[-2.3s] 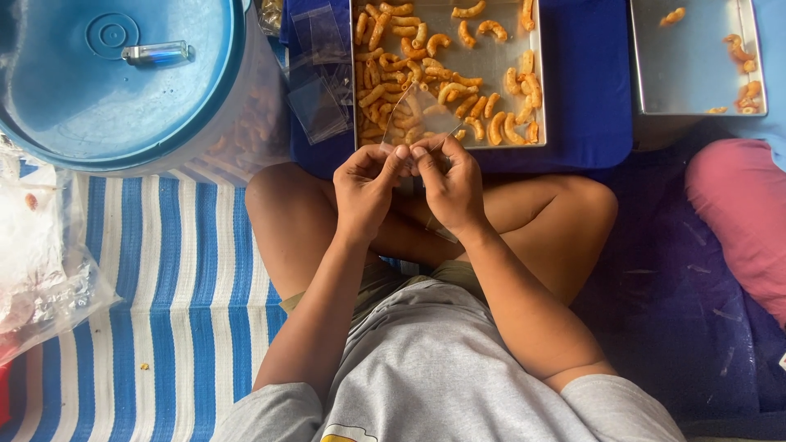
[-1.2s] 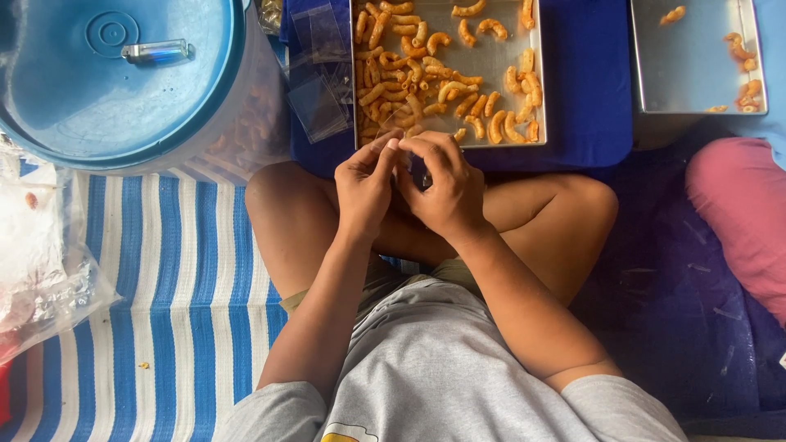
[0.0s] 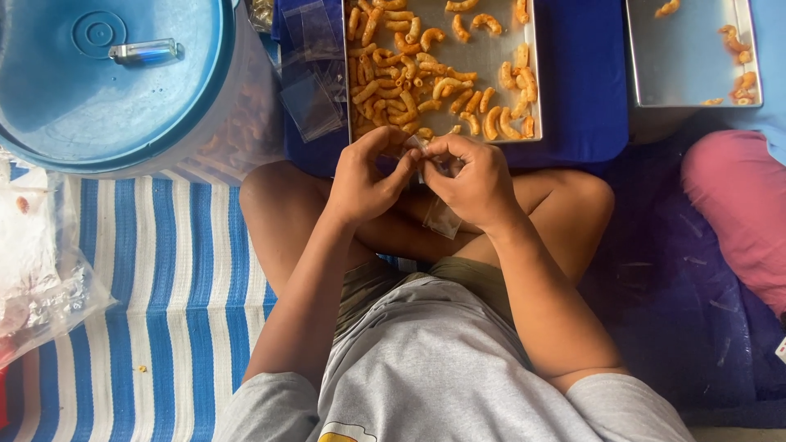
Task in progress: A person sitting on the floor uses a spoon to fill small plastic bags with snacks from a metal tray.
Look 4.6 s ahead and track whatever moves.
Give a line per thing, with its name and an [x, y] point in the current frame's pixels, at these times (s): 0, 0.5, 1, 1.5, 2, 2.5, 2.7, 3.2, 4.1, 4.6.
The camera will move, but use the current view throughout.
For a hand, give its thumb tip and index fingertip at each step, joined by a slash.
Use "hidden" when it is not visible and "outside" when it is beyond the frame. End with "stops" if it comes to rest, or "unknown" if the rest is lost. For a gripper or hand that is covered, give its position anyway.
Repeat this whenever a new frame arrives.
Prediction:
small clear plastic bag: [415, 153] [450, 130] [413, 151] [354, 151] [342, 163] [349, 163] [349, 164] [351, 165] [352, 165] [346, 157]
metal spoon: hidden hidden hidden [465, 109] [473, 81] [439, 76] [471, 80] [470, 79] [460, 83] [440, 86]
left hand: [423, 156]/[415, 146] [389, 145]/[387, 140] [413, 151]/[409, 150] [344, 152]/[348, 144] [330, 165]/[338, 158] [335, 161]/[342, 155] [336, 162]/[343, 158] [339, 163]/[345, 156] [340, 162]/[350, 161] [331, 150]/[341, 149]
right hand: [419, 161]/[422, 156] [474, 116]/[460, 106] [427, 149]/[417, 140] [489, 83]/[472, 56] [492, 84]/[485, 83] [452, 89]/[449, 75] [478, 86]/[477, 76] [477, 87]/[474, 77] [486, 87]/[474, 82] [458, 79]/[444, 77]

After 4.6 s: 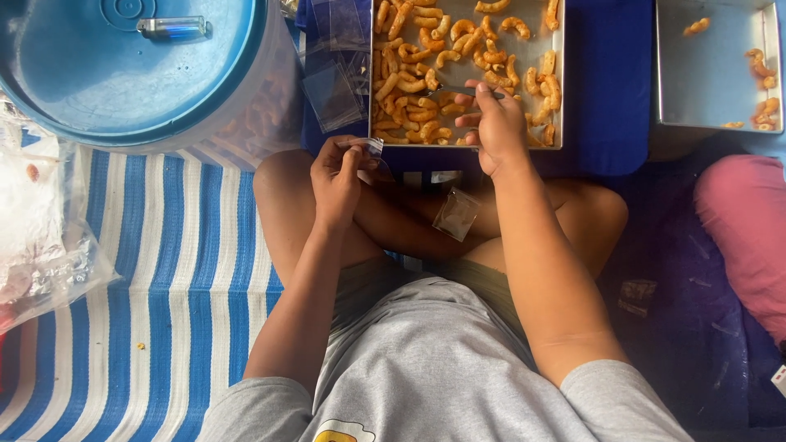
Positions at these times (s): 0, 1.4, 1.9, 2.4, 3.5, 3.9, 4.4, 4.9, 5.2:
small clear plastic bag: [368, 155] [406, 143] [416, 153] [422, 163] [399, 103] [390, 96] [402, 99] [398, 93] [402, 91]
metal spoon: [467, 91] [476, 109] [467, 123] [459, 130] [490, 110] [488, 116] [465, 124] [460, 121] [467, 117]
curved orange snack piece: hidden [424, 121] [418, 143] [409, 160] [453, 108] [447, 115] [425, 117] [423, 112] [432, 103]
left hand: [355, 146]/[364, 146] [399, 123]/[406, 112] [415, 123]/[420, 119] [426, 114]/[434, 113] [414, 104]/[396, 85] [401, 98]/[400, 91] [397, 97]/[392, 97] [391, 99]/[388, 98] [405, 108]/[404, 105]
right hand: [486, 85]/[471, 83] [508, 94]/[493, 95] [494, 101]/[479, 108] [480, 107]/[467, 117] [534, 97]/[517, 100] [529, 103]/[512, 106] [501, 117]/[485, 116] stops

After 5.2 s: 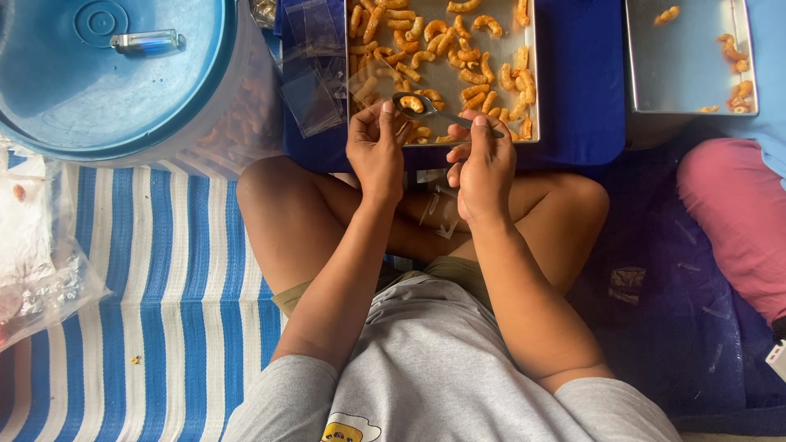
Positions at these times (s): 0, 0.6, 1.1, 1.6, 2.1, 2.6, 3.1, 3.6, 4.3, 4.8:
small clear plastic bag: [383, 93] [400, 107] [403, 115] [405, 124] [403, 130] [397, 138] [386, 139] [374, 139] [338, 139] [323, 152]
metal spoon: [447, 115] [444, 117] [437, 122] [439, 126] [435, 131] [426, 151] [422, 154] [426, 152] [468, 115] [493, 83]
curved orange snack piece: [411, 103] [412, 105] [402, 111] [404, 121] [402, 124] [393, 140] [384, 143] [377, 143] [341, 143] [322, 156]
left hand: [387, 110]/[386, 107] [417, 127]/[395, 103] [427, 137]/[409, 112] [367, 115]/[366, 85] [365, 120]/[374, 99] [373, 117]/[383, 109] [361, 113]/[372, 108] [344, 117]/[355, 112] [307, 121]/[322, 114] [299, 133]/[309, 126]
right hand: [483, 119]/[469, 115] [480, 119]/[465, 115] [470, 120]/[456, 115] [479, 124]/[464, 122] [479, 130]/[462, 128] [444, 155]/[433, 153] [447, 165]/[435, 158] [460, 165]/[447, 160] [493, 126]/[485, 118] [522, 93]/[515, 83]

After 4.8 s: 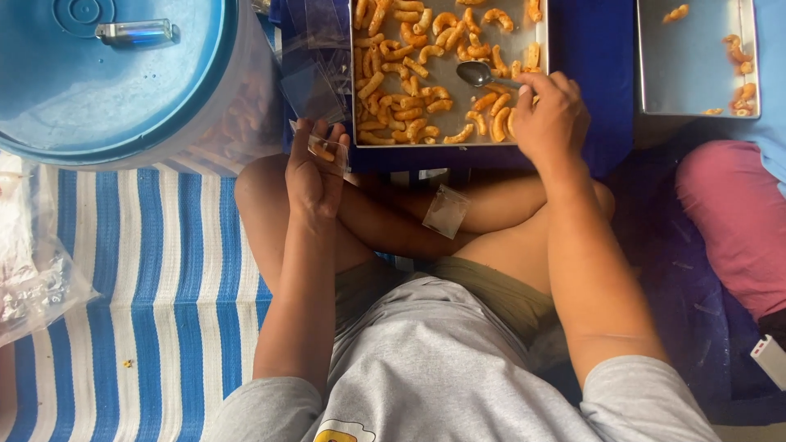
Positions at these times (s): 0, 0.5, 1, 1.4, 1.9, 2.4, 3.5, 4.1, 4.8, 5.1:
small clear plastic bag: [324, 149] [328, 149] [326, 150] [324, 152] [325, 153] [326, 154] [382, 117] [388, 118] stops
metal spoon: [499, 81] [552, 30] [539, 51] [547, 33] [493, 45] [490, 46] [437, 120] [435, 113] [439, 112] [441, 119]
curved orange snack piece: [323, 152] [326, 153] [323, 153] [321, 157] [321, 158] [322, 157] hidden [382, 120] stops
curved orange snack piece: hidden hidden hidden hidden [453, 30] [455, 30] [402, 120] stops
left hand: [300, 128]/[310, 121] [307, 128]/[316, 121] [302, 128]/[310, 121] [301, 131]/[311, 124] [300, 132]/[311, 126] [302, 131]/[311, 125] [356, 105]/[373, 96] [356, 106]/[375, 98] stops
right hand: [529, 92]/[521, 83] [587, 48]/[576, 38] [570, 67]/[560, 56] [577, 48]/[569, 40] [519, 51]/[508, 48] [519, 57]/[505, 49] [467, 123]/[454, 118] [471, 120]/[458, 110] stops

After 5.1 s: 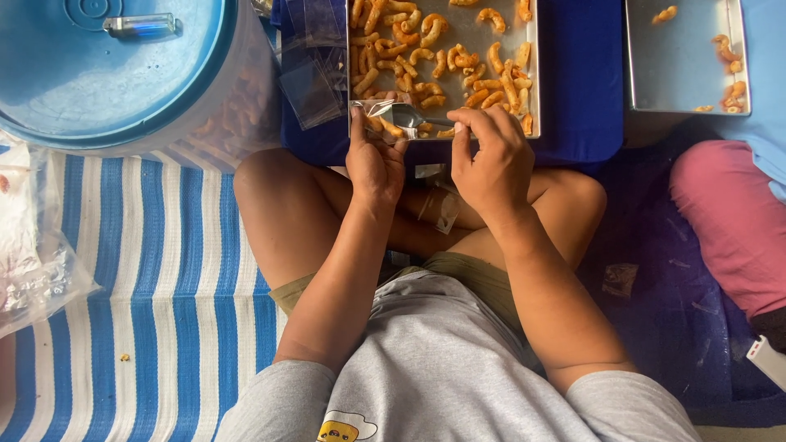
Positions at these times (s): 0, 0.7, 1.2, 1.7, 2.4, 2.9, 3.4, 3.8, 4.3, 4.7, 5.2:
small clear plastic bag: [384, 120] [300, 131] [303, 131] [305, 132] [306, 134] [306, 136] [303, 137] [305, 137] [310, 140] stops
metal spoon: [430, 120] [443, 85] [404, 105] [409, 80] [487, 31] [509, 70] [531, 82] [499, 110] [525, 69] [548, 71] [554, 62]
curved orange snack piece: [375, 124] [292, 136] [293, 134] [295, 134] [297, 136] [298, 137] [295, 138] [297, 138] [302, 141] stops
curved orange snack piece: [392, 128] [310, 138] [314, 136] [316, 138] [316, 142] [315, 142] [310, 145] [311, 144] [317, 148] stops
left hand: [348, 104]/[372, 100] [266, 134]/[284, 114] [268, 132]/[291, 112] [269, 132]/[292, 113] [272, 132]/[295, 114] [273, 131]/[297, 113] [269, 132]/[292, 116] [270, 132]/[293, 117] [276, 134]/[299, 119] stops
right hand: [461, 124]/[450, 117] [472, 101]/[465, 90] [437, 109]/[425, 103] [441, 90]/[427, 78] [519, 38]/[509, 32] [553, 71]/[541, 73] [569, 92]/[556, 84] [541, 112]/[522, 110] [560, 85]/[545, 76] [577, 73]/[567, 70] [580, 65]/[570, 55]

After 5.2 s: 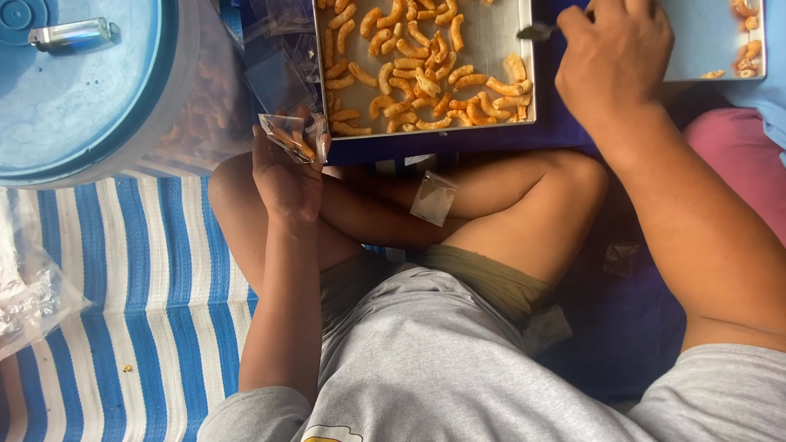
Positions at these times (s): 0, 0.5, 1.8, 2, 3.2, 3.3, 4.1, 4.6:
small clear plastic bag: [293, 136] [292, 139] [298, 138] [302, 136] [385, 87] [388, 82] [362, 81] [403, 87]
metal spoon: [550, 29] [535, 38] [538, 78] [519, 78] [429, 67] [443, 51] [519, 69] [469, 64]
small pale snack piece: hidden hidden [485, 64] [485, 64] hidden hidden [495, 66] [428, 69]
left hand: [256, 132]/[278, 115] [255, 133]/[277, 118] [262, 131]/[285, 110] [266, 130]/[288, 113] [360, 99]/[383, 77] [359, 97]/[379, 74] [329, 94]/[350, 69] [374, 88]/[400, 73]
right hand: [579, 30]/[567, 20] [566, 38]/[555, 34] [566, 52]/[558, 59] [552, 68]/[541, 72] [469, 71]/[448, 62] [492, 56]/[471, 48] [560, 74]/[547, 72] [510, 59]/[500, 56]

